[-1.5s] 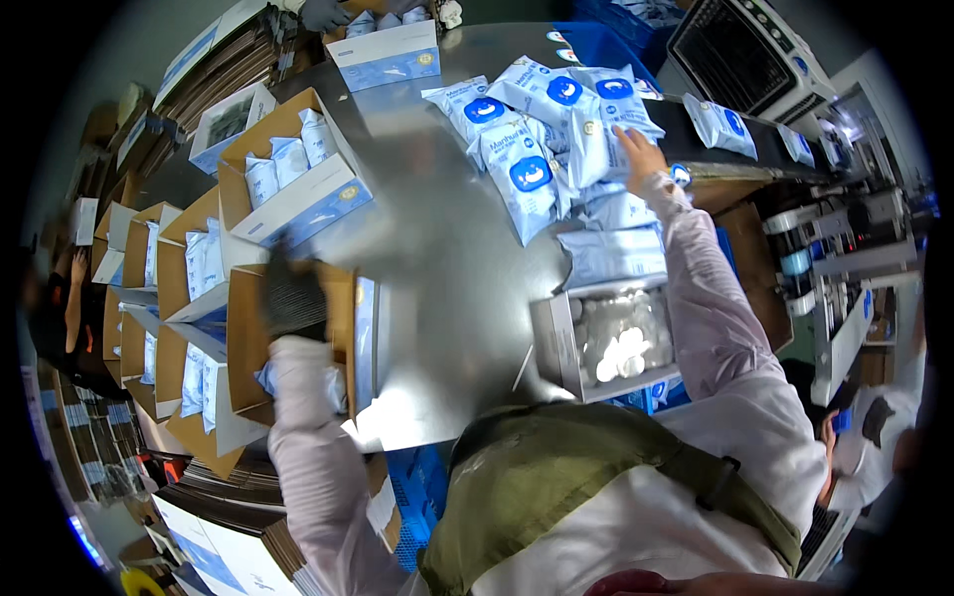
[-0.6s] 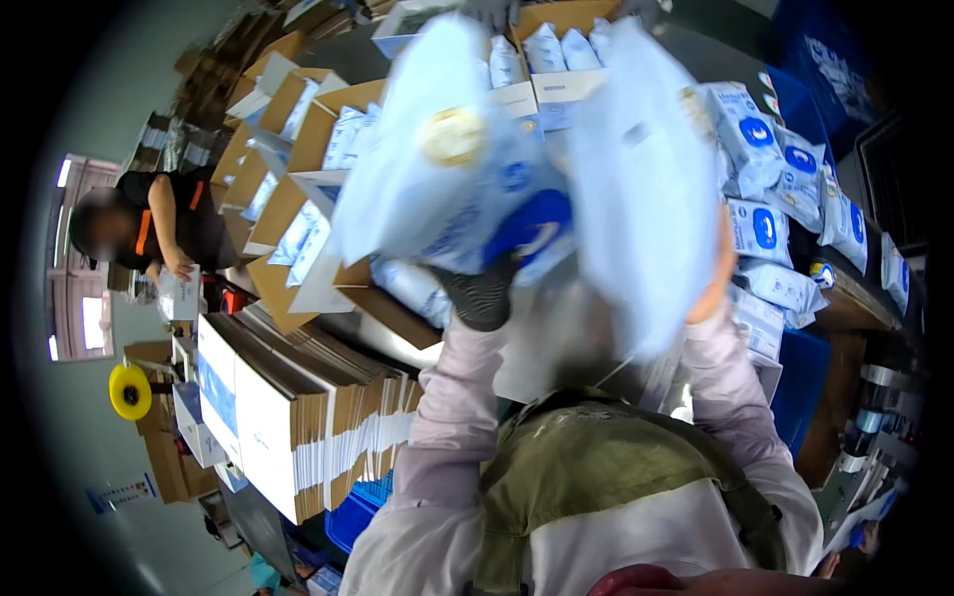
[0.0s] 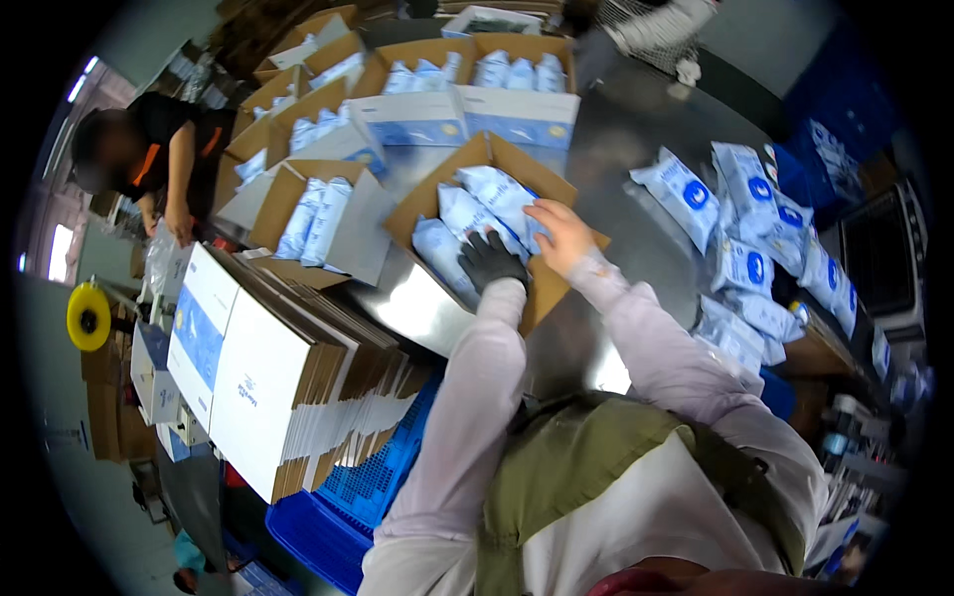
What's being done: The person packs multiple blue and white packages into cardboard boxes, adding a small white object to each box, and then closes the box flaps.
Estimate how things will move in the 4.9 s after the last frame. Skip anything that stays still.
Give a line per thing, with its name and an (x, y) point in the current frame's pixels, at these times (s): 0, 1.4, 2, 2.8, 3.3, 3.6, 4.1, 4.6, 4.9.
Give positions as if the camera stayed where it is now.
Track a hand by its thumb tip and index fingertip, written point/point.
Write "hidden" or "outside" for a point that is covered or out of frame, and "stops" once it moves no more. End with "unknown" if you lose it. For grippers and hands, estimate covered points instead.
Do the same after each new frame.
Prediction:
white and blue cardboard box: (492, 238) (607, 311) (578, 299) (376, 157) stops
white and blue cardboard box: (238, 365) (238, 365) (238, 365) (233, 356) (266, 352) (196, 356) (592, 273) (558, 305) (540, 305)
blue and white package: (474, 221) (378, 154) stops
blue and white package: (507, 201) (374, 134) stops
left hand: (514, 254)/(487, 230) (583, 363)/(601, 343) (582, 385)/(592, 365) (305, 386)/(271, 357) (354, 368)/(305, 335) (178, 399)/(175, 395) (446, 281)/(446, 257) (504, 402)/(520, 341) (473, 309)/(474, 278)
right hand: (543, 229)/(536, 209) (728, 373)/(723, 377) (621, 305)/(616, 287) (382, 210)/(404, 199) (545, 219)/(537, 203) (476, 303)/(461, 276) (707, 201)/(702, 193) (579, 247)/(599, 198) (566, 343)/(575, 285)

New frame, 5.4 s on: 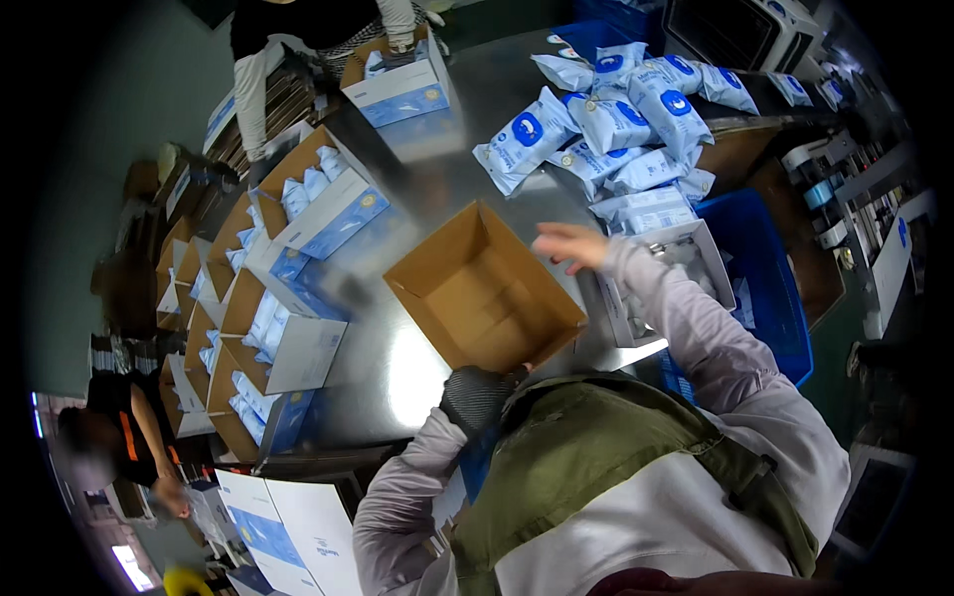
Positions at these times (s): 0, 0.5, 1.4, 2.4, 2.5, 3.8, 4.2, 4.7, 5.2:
white and blue cardboard box: (484, 291) (439, 293) (438, 283) (385, 283) (385, 283) (385, 283) (385, 283) (448, 333) (508, 313)
blue and white package: (525, 142) (525, 142) (429, 332) (428, 346) stops
blue and white package: hidden hidden hidden (547, 204) (536, 213) (422, 306) (443, 325) (454, 335) (500, 320)
blue and white package: hidden hidden hidden (549, 186) (536, 189) (400, 253) (411, 289) (544, 321) (544, 321)
left hand: (513, 379)/(512, 372) (381, 341)/(371, 339) (369, 328)/(360, 329) (515, 202)/(515, 205) (485, 196)/(488, 203) (391, 283)/(368, 281) (397, 292)/(376, 288) (462, 298)/(420, 268) (545, 296)/(528, 267)
right hand: (547, 248)/(544, 234) (503, 217)/(507, 188) (449, 325)/(416, 306) (560, 182)/(543, 159) (542, 179)/(536, 166) (378, 255)/(362, 222) (391, 273)/(393, 272) (603, 241)/(591, 233) (656, 288)/(652, 278)

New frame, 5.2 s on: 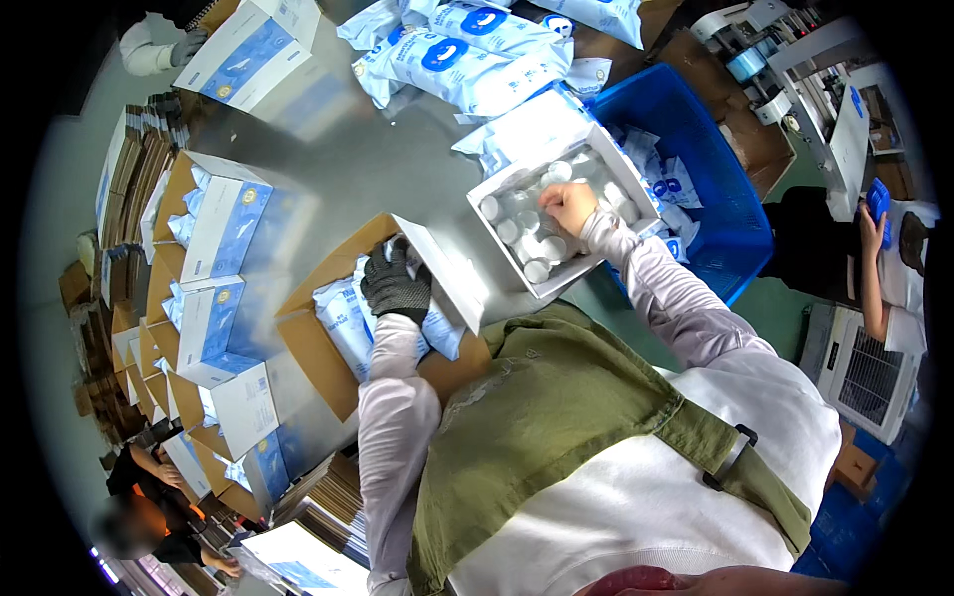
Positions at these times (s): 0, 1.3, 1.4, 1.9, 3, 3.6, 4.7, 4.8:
white and blue cardboard box: (380, 313) (356, 366) (356, 367) (291, 394) (249, 427) stops
white and blue cardboard box: (298, 563) (298, 563) (298, 563) (308, 571) (315, 314) (348, 365) (330, 311) (335, 310)
small white round object: (543, 203) (387, 292) hidden hidden hidden hidden hidden hidden
left hand: (424, 267)/(397, 243) (362, 411)/(332, 404) (361, 417)/(327, 414) (340, 557)/(320, 558) (277, 424)/(274, 407) (337, 399)/(303, 396) (287, 372)/(261, 361) (290, 372)/(271, 360)
right hand: (551, 212)/(543, 202) (398, 297)/(389, 290) (400, 271)/(393, 265) (348, 359)/(332, 327) (317, 178)/(322, 145) (363, 362)/(307, 335) (379, 234)/(380, 202) (388, 169)/(375, 122)

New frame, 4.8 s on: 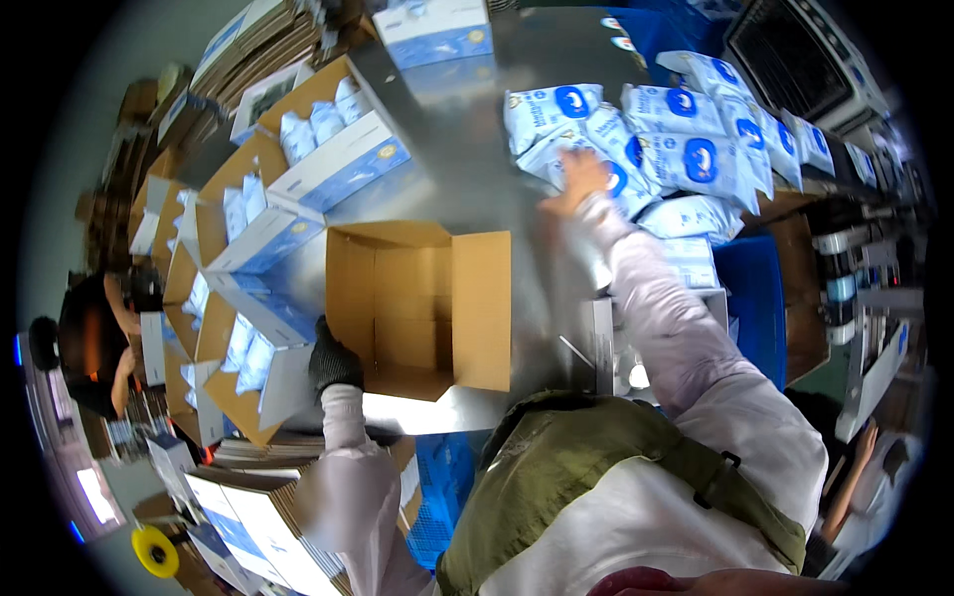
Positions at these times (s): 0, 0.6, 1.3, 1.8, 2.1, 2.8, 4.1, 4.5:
white and blue cardboard box: (413, 308) (439, 281) (407, 281) (386, 310) (386, 310) (386, 310) (424, 319) (468, 344)
blue and white package: (592, 168) (546, 195) (371, 337) stops
blue and white package: (696, 162) (696, 162) (696, 162) (695, 153) (756, 198) (340, 299) (568, 348) (568, 348)
blue and white package: (686, 261) (686, 261) (686, 261) (678, 258) (666, 255) (344, 314) (468, 350) (468, 350)
small white round object: hidden hidden hidden hidden hidden hidden (661, 325) (692, 332)
left hand: (340, 344)/(324, 320) (355, 303)/(350, 292) (313, 303)/(307, 295) (665, 283)/(670, 262) (676, 266)/(684, 237) (376, 315)/(336, 315) (469, 384)/(483, 349) (520, 410)/(522, 378)
right hand: (540, 214)/(552, 164) (569, 205)/(584, 155) (473, 295)/(442, 266) (698, 185)/(706, 125) (748, 227)/(765, 183) (410, 287)/(379, 205) (665, 347)/(667, 329) (688, 356)/(684, 318)

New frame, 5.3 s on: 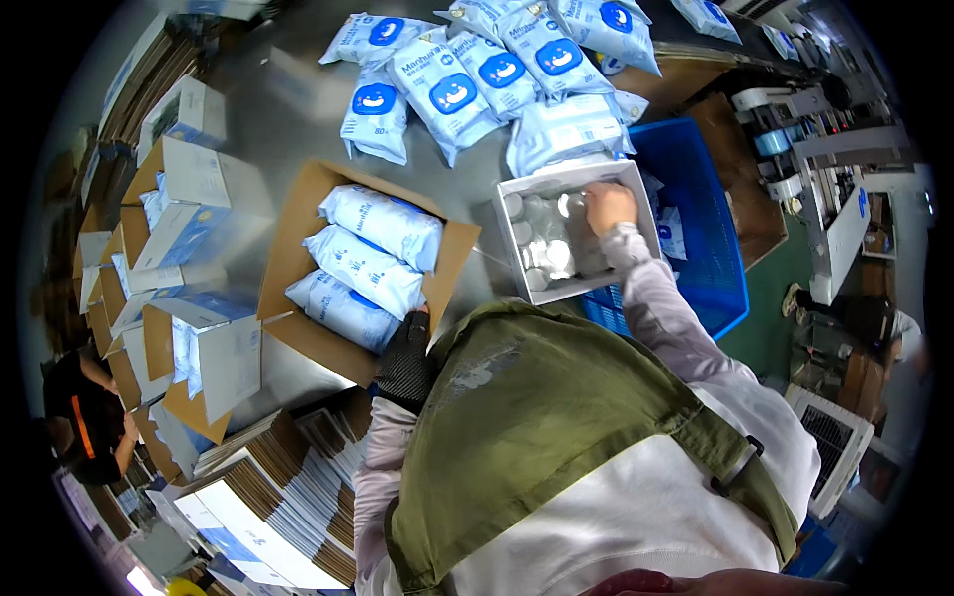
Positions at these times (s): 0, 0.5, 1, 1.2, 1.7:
white and blue cardboard box: (365, 271) (354, 290) (234, 327) (200, 314) hidden
white and blue cardboard box: (250, 536) (250, 536) (226, 535) (222, 541) (133, 489)
small white round object: (587, 194) (333, 224) hidden hidden hidden
left hand: (435, 341)/(420, 309) (373, 392)/(368, 371) (278, 525)/(258, 518) (278, 535)/(261, 528) outside
right hand: (590, 196)/(590, 192) (440, 206)/(434, 185) (230, 255)/(233, 269) (183, 221)/(189, 230) (170, 116)/(161, 122)

